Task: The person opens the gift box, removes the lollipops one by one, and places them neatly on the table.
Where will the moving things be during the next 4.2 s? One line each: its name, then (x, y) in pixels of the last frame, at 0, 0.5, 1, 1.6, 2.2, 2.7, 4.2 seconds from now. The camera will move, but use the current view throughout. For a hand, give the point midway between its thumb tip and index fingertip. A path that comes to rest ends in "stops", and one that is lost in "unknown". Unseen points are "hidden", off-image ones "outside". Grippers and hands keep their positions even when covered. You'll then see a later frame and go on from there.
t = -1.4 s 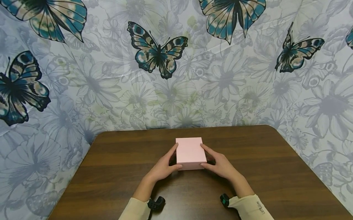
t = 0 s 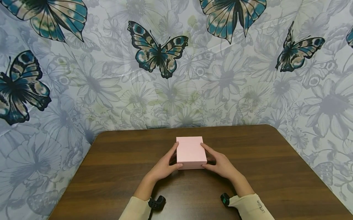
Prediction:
pink gift box lid: (191, 150) (191, 149) (192, 146) (192, 142) (192, 141) (193, 139) (192, 143)
left hand: (180, 154) (180, 153) (180, 151) (179, 147) (180, 147) (181, 147) (178, 144)
right hand: (202, 156) (203, 154) (203, 152) (204, 149) (205, 148) (208, 148) (209, 144)

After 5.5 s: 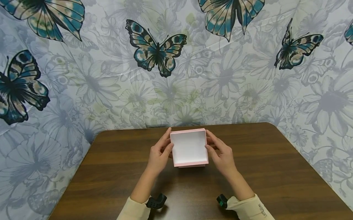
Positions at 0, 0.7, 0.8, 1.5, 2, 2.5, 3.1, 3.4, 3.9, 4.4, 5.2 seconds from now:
pink gift box lid: (189, 147) (183, 146) (182, 147) (170, 148) (155, 150) (150, 153) (150, 156) (150, 157) stops
left hand: (171, 137) (164, 135) (164, 135) (151, 141) (137, 141) (133, 145) (134, 147) (136, 149) (137, 151) (137, 153) (138, 154)
right hand: (207, 140) (195, 151) (195, 151) (184, 154) (168, 155) (162, 157) (161, 160) (161, 161) (163, 162) stops

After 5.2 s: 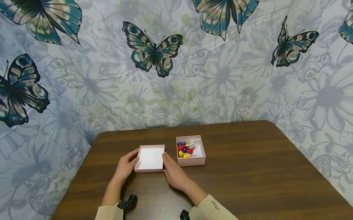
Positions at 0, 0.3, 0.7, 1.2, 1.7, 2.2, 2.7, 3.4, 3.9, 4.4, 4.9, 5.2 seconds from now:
left hand: (137, 154) (136, 154) (134, 152) (128, 147) (146, 136) (161, 130) (167, 134) (175, 140) (177, 142) (177, 143) unknown
right hand: (162, 163) (162, 163) (161, 163) (155, 162) (168, 149) (192, 129) (197, 127) (191, 131) (189, 136) (187, 140) (183, 144) (182, 144)

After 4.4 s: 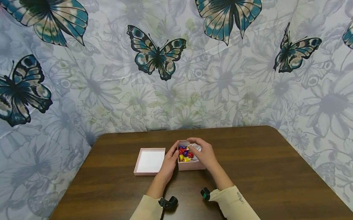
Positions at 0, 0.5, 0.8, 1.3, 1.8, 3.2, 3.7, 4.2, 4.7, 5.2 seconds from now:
red lollipop: (182, 152) (182, 152) (182, 152) (182, 152) (182, 151) (182, 150) (182, 149) (183, 145) (190, 142) (202, 134)
right hand: (188, 144) (185, 148) (183, 148) (183, 150) (184, 152) (184, 151) (185, 150) (187, 146) (194, 144) (206, 137)

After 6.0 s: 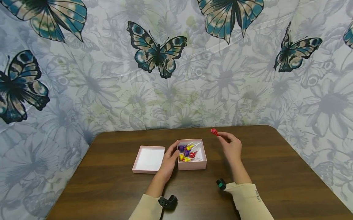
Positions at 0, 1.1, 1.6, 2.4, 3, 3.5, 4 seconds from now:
red lollipop: (215, 131) (223, 139) stops
right hand: (219, 135) (226, 142) stops

